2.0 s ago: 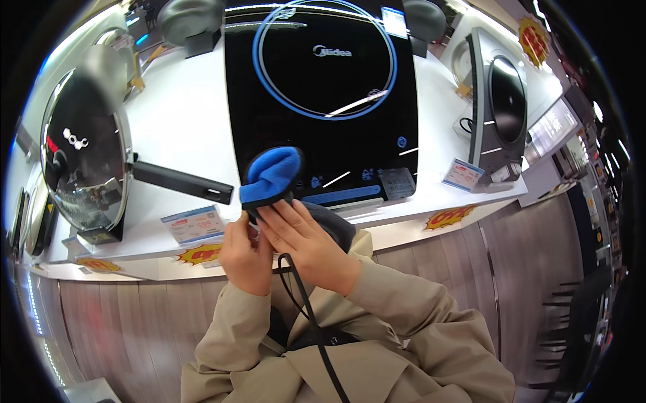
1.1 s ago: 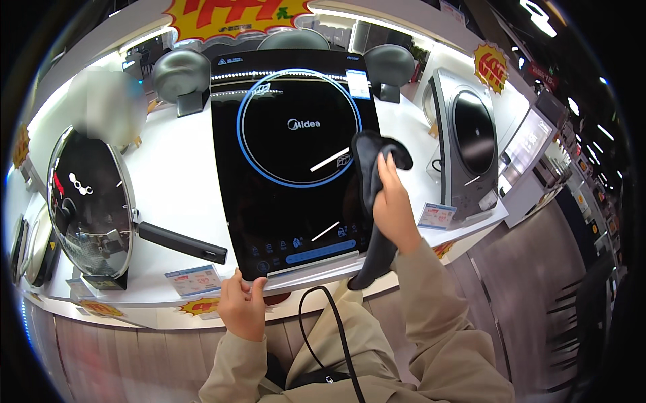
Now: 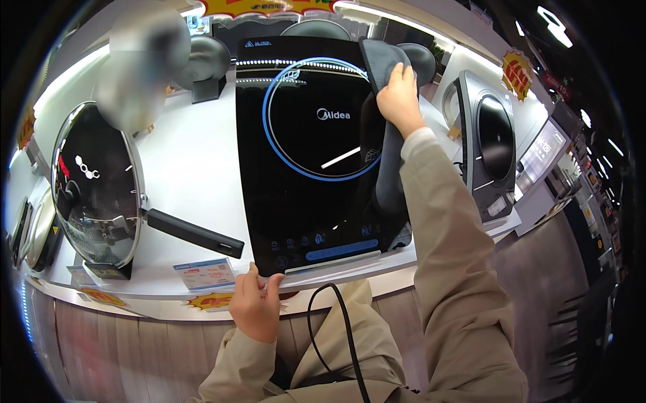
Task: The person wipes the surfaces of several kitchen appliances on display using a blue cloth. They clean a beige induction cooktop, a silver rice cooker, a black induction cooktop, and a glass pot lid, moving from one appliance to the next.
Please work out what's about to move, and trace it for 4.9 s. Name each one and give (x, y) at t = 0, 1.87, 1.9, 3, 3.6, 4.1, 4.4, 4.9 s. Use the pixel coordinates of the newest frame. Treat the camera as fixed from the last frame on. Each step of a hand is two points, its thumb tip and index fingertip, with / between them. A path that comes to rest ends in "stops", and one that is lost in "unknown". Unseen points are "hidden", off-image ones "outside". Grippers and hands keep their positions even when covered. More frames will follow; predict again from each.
blue and gray cleaning cloth: (386, 106) (112, 286) (109, 263) (62, 210) (101, 227) (76, 217) (101, 226) (95, 218)
right hand: (387, 86)/(400, 61) (128, 201)/(147, 197) (128, 167)/(150, 166) (68, 220)/(65, 193) (97, 241)/(102, 223) (71, 224)/(80, 212) (87, 248)/(89, 238) (83, 237)/(99, 216)

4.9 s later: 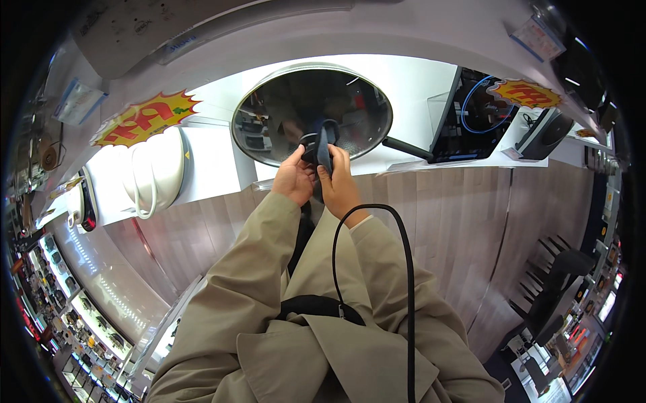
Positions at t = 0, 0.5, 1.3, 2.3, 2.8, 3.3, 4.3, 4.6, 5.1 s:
blue and gray cleaning cloth: (325, 146) (385, 194) (394, 149) (398, 133) (429, 209) (461, 243) (392, 212) (384, 172) (403, 158)
small clear price tag holder: (403, 166) hidden hidden hidden hidden (410, 122) stops
left hand: (297, 145)/(315, 148) (306, 139)/(319, 154) (305, 142)/(314, 152) (390, 173)/(386, 159) (379, 180)/(376, 177) (392, 121)/(389, 117) (392, 118)/(389, 117) (393, 124)/(391, 126) (382, 149)/(383, 145)
right hand: (320, 165)/(327, 143) (392, 184)/(384, 184) (397, 159)/(402, 146) (397, 158)/(400, 142) (457, 227)/(460, 210) (463, 257)/(473, 249) (409, 221)/(409, 208) (391, 167)/(382, 157) (419, 155)/(410, 148)

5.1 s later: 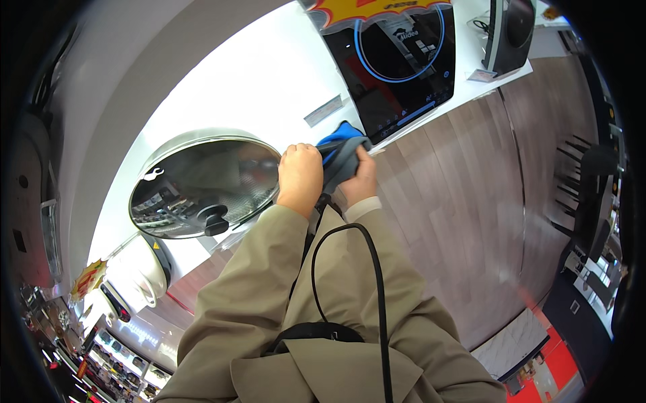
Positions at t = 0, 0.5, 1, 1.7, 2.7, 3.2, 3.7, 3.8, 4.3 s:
blue and gray cleaning cloth: (341, 153) (314, 157) (296, 197) (239, 120) (242, 115) (290, 118) (193, 257) (157, 267) (162, 206)
left hand: (307, 162)/(307, 155) (317, 206)/(319, 180) (286, 262)/(287, 248) (174, 230)/(148, 226) (176, 225)/(177, 214) (170, 239)/(165, 229) (187, 260)/(177, 236) (155, 263)/(143, 244) (136, 198)/(130, 193)
right hand: (358, 141)/(345, 138) (331, 146)/(322, 148) (300, 174)/(297, 173) (237, 81)/(243, 73) (208, 103)/(218, 101) (290, 95)/(283, 102) (231, 266)/(216, 223) (286, 177)/(277, 159) (321, 150)/(322, 135)

